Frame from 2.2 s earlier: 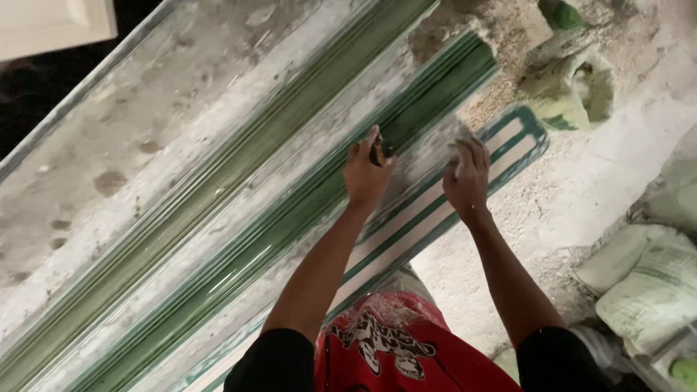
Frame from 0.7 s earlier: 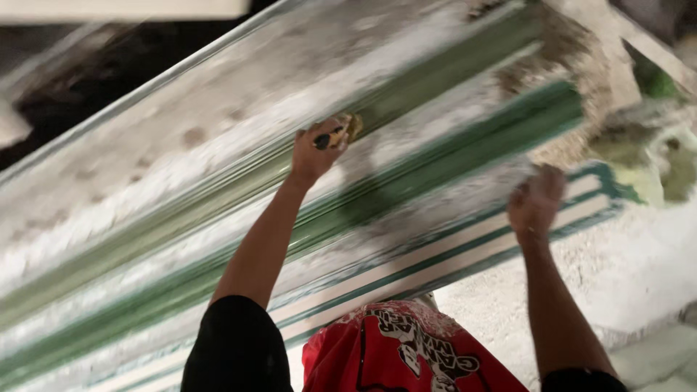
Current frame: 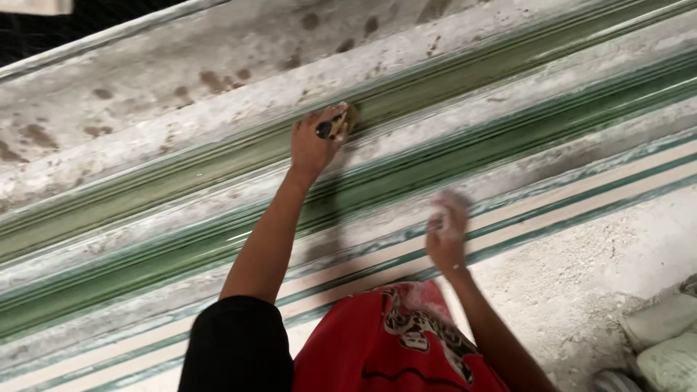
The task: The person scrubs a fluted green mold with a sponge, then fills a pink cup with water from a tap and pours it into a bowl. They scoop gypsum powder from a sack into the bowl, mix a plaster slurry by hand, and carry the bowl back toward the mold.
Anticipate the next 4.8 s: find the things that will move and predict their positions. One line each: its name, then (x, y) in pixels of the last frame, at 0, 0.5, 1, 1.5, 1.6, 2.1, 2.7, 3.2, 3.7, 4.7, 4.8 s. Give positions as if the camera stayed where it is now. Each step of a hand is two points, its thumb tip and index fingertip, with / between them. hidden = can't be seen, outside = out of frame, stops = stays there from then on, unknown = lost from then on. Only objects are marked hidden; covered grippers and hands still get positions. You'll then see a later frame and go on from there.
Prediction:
paintbrush with yellow bristles and black-tipped handle: (338, 123) (226, 150) (96, 207) outside outside outside (44, 205) (173, 149) (342, 94) (570, 22) (598, 12)
left hand: (345, 129)/(344, 101) (235, 149)/(215, 138) (105, 203)/(91, 183) outside outside outside (61, 211)/(66, 197) (193, 155)/(193, 143) (354, 103)/(352, 93) (585, 24)/(555, 33) (611, 13)/(585, 17)
right hand: (435, 212)/(435, 202) (327, 299)/(330, 292) (164, 310)/(174, 297) (123, 310)/(131, 304) (130, 309)/(136, 304) (141, 313)/(145, 308) (99, 341)/(110, 329) (311, 286)/(314, 277) (414, 231)/(412, 223) outside (688, 130)/(688, 123)

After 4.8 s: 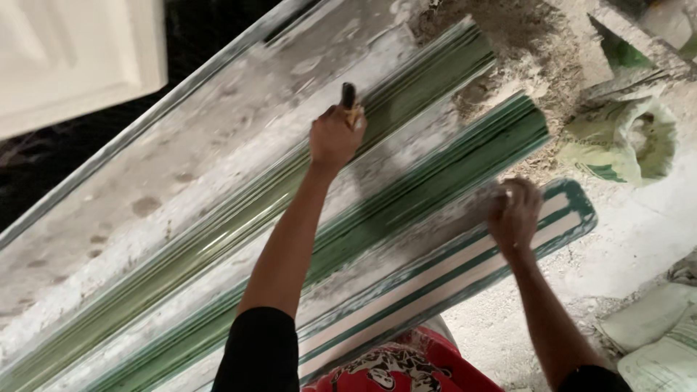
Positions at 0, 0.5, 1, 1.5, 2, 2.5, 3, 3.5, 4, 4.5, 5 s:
paintbrush with yellow bristles and black-tipped handle: (352, 110) (473, 21) (499, 13) (307, 154) (124, 284) (15, 366) outside outside outside outside outside
left hand: (360, 111)/(346, 115) (477, 28)/(461, 24) outside (324, 140)/(310, 145) (135, 265)/(134, 271) (36, 346)/(36, 351) outside outside outside outside outside
right hand: (503, 191)/(504, 181) (495, 192)/(498, 183) (504, 180)/(508, 171) (514, 175)/(516, 160) (316, 312)/(317, 298) (182, 386)/(178, 379) (157, 378)/(156, 371) outside outside outside outside

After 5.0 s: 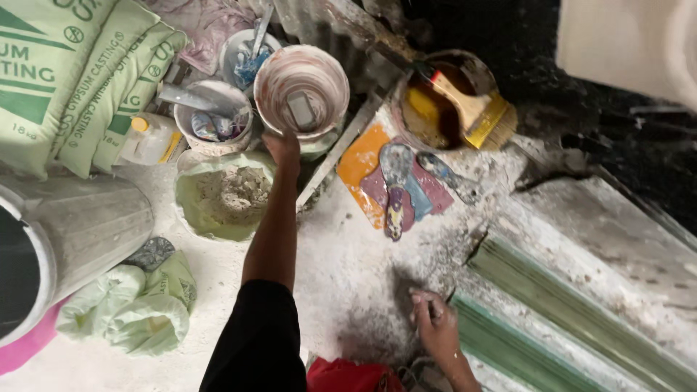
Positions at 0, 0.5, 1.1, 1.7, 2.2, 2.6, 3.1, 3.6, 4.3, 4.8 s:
plaster-streaked orange mixing bowl: (302, 90) (303, 88) (307, 182) (330, 248) (312, 270) (438, 306) outside outside outside outside
small gray plastic scoop: (301, 110) (302, 109) (274, 169) (419, 226) (420, 182) (448, 216) hidden hidden hidden hidden
left hand: (284, 107)/(262, 110) (301, 109)/(293, 110) (287, 272)/(281, 266) (290, 309)/(279, 319) (279, 332)/(277, 328) (370, 377)/(369, 358) outside outside outside outside
right hand: (416, 295)/(413, 291) (411, 281)/(412, 285) (293, 190)/(309, 161) (463, 217)/(461, 220) (445, 165)/(440, 174) (472, 353)/(470, 309) outside outside outside outside

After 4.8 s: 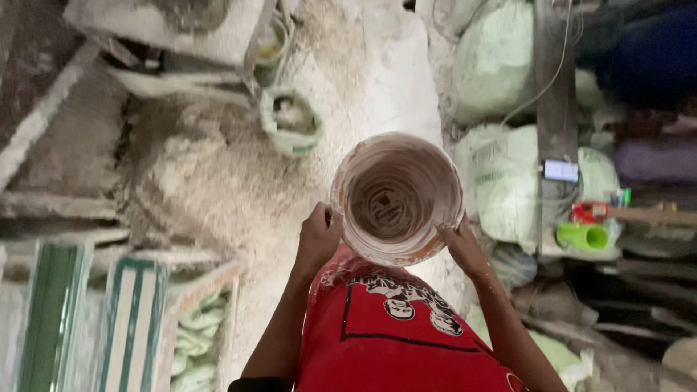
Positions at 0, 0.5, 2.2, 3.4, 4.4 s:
plaster-streaked orange mixing bowl: (396, 199) (447, 14) outside outside outside
left hand: (339, 213)/(332, 218) outside/(371, 20) outside outside outside
right hand: (440, 225)/(445, 206) (494, 27)/(489, 23) outside outside outside

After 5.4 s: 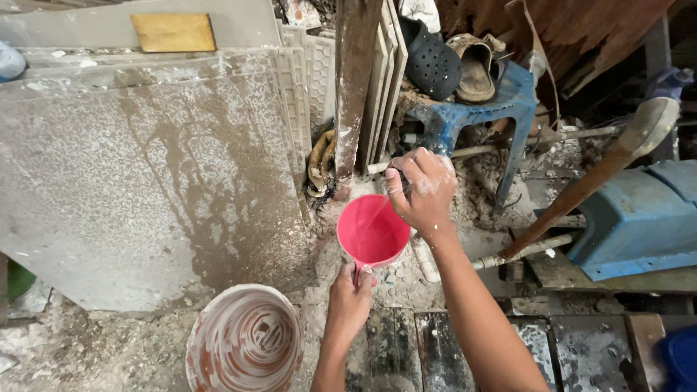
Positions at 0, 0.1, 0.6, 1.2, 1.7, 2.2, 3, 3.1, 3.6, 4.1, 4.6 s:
right hand: (389, 169)/(395, 169) (389, 169)/(394, 169) (389, 168)/(394, 167) (389, 167)/(393, 167) (402, 158)/(396, 164) (409, 151)/(403, 155) (412, 158)/(396, 154) (413, 159)/(396, 157) (410, 162)/(395, 159) stops

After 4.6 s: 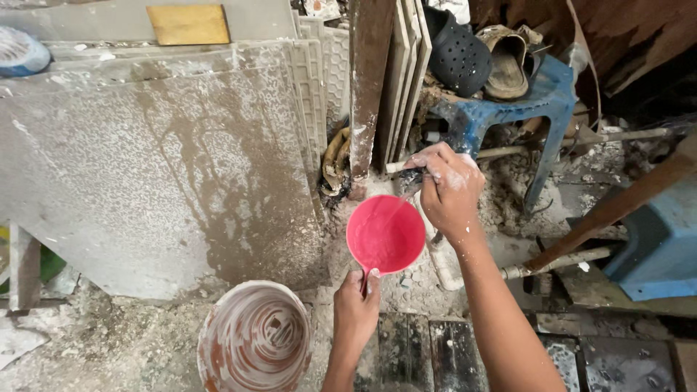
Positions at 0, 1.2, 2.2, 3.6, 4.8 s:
left hand: (374, 275)/(371, 288) (374, 274)/(373, 287) (374, 281)/(373, 289) (376, 283)/(373, 292) (378, 269)/(383, 271)

